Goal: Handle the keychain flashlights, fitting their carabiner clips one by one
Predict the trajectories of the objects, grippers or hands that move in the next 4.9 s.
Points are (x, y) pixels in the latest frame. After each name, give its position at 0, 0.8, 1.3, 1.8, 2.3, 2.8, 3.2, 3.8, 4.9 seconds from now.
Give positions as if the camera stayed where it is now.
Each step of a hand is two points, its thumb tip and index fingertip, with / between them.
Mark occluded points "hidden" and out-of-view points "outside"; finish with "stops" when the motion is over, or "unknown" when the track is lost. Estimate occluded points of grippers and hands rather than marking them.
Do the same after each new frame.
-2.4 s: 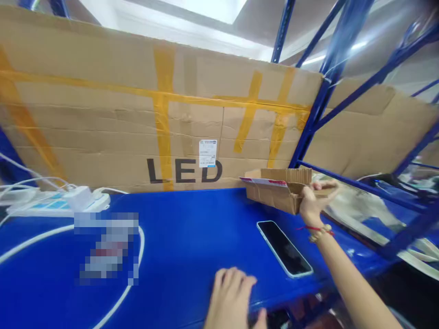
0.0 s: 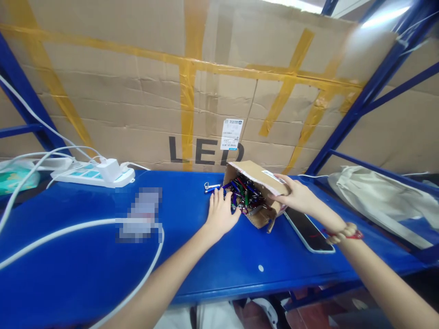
small cardboard box: (257, 190) (252, 176) (258, 161) (309, 166) (308, 172) (308, 179) stops
left hand: (237, 207)/(231, 193) (231, 201)/(216, 186) (231, 201)/(217, 188) (264, 246)/(267, 231) (250, 224)/(253, 226) (250, 217)/(251, 218) (244, 209)/(244, 208) (221, 203)/(221, 197) (213, 203)/(215, 202)
right hand: (268, 193)/(272, 175) (273, 173)/(276, 159) (283, 159)/(293, 148) (331, 172)/(322, 172) unknown

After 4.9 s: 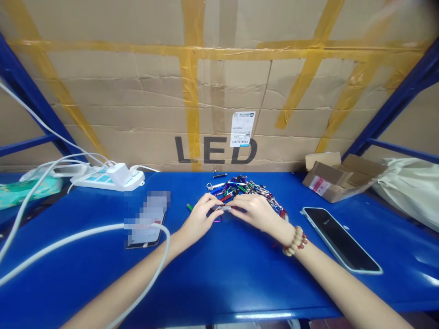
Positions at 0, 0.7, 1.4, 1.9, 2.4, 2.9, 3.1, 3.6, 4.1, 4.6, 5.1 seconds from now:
silver mini flashlight: (225, 208) (236, 192) (211, 192) (217, 203) (218, 206) (222, 211) (225, 212) (223, 214) (224, 214) (216, 206) (210, 200)
left hand: (222, 208)/(225, 207) (218, 194)/(218, 198) (215, 191)/(217, 196) (222, 201)/(224, 203) (225, 207)/(227, 210) (228, 213)/(231, 214) (229, 215)/(232, 216) (228, 215)/(233, 216) (225, 214)/(232, 215) (224, 206)/(227, 206) (218, 198)/(218, 205)
right hand: (228, 211)/(225, 209) (234, 195)/(231, 193) (274, 186)/(268, 183) (268, 189)/(264, 190) (265, 189)/(267, 189) (232, 204)/(231, 192) (230, 207)/(229, 195) (227, 214)/(228, 203) (233, 214)/(226, 212) (275, 185)/(267, 184) (254, 190)/(249, 182)

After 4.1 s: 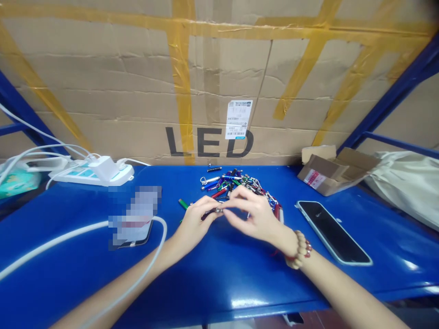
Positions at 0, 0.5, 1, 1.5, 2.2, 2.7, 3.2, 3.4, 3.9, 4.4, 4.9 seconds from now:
silver mini flashlight: (217, 209) (209, 201) (203, 196) (205, 200) (211, 201) (212, 201) (215, 208) (214, 208) (217, 208) (214, 210) (213, 210)
left hand: (219, 210)/(226, 211) (217, 202)/(221, 201) (211, 194)/(211, 201) (207, 186)/(210, 194) (221, 204)/(220, 203) (223, 205)/(223, 203) (225, 211)/(226, 209) (225, 210)/(226, 208) (227, 213)/(227, 210) (225, 214)/(225, 210) (221, 213)/(224, 212)
right hand: (226, 211)/(220, 208) (271, 178)/(262, 177) (249, 183)/(245, 175) (243, 183)/(240, 173) (258, 182)/(257, 181) (254, 182)/(245, 179) (255, 187)/(255, 180) (256, 187)/(257, 184) (229, 202)/(227, 195) (227, 210)/(216, 206) (226, 215)/(214, 206)

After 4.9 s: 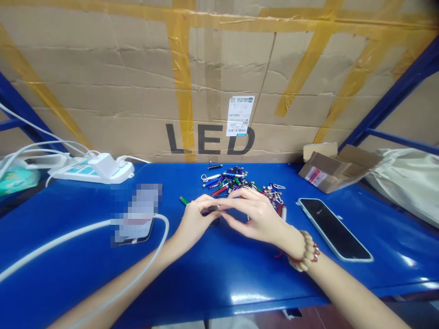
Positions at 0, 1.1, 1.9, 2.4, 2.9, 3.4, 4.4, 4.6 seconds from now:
left hand: (223, 210)/(225, 209) (227, 209)/(229, 208) (230, 211)/(230, 210) stops
right hand: (227, 212)/(216, 203) (256, 177)/(250, 170) (254, 179)/(246, 170) (255, 183)/(244, 171) (251, 185)/(245, 170) (250, 185)/(246, 173) (267, 183)/(258, 181) (270, 183)/(257, 182)

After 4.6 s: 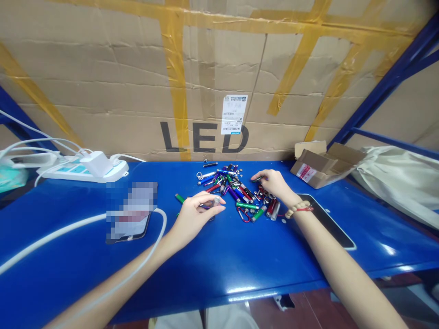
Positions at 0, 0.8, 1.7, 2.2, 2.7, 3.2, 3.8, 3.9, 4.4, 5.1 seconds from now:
silver mini flashlight: (214, 203) (216, 204) (214, 203) (214, 205) (214, 200) (214, 201) (213, 202) (212, 199) (198, 187) (197, 188)
left hand: (224, 207)/(225, 205) (226, 209)/(226, 207) (225, 209)/(223, 211) (224, 207)/(224, 205) (223, 204)/(222, 205) (224, 205)/(223, 205) (224, 205)/(223, 204) (221, 202)/(221, 202) (208, 186)/(209, 184) (203, 181)/(205, 182)
right hand: (264, 179)/(251, 179) (245, 178)/(245, 179) (222, 201)/(219, 200) (224, 206)/(219, 203) (262, 179)/(261, 178) (257, 181)/(256, 180) (249, 172)/(246, 171) (251, 169)/(247, 170) (245, 185)/(240, 180) (254, 176)/(246, 172)

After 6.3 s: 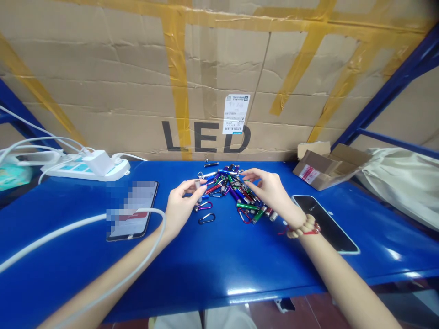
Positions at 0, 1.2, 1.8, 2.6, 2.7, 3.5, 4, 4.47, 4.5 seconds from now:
silver mini flashlight: (199, 184) (216, 207) stops
green carabiner clip with chain and end cap: hidden (227, 198) (225, 195) (221, 198) (220, 199) (218, 196) stops
left hand: (208, 185)/(207, 184) (224, 206)/(223, 200) (223, 200)/(223, 197) (210, 205)/(221, 197) (211, 204)/(221, 196) (213, 200)/(220, 193) (216, 197)/(217, 190) (218, 202)/(218, 202) (219, 204)/(218, 204)
right hand: (247, 182)/(241, 176) (227, 190)/(229, 182) (227, 191)/(229, 183) (218, 207)/(210, 198) (219, 206)/(211, 199) (218, 203)/(215, 202) (220, 196)/(218, 196) (220, 197)/(219, 192) (220, 197)/(219, 192)

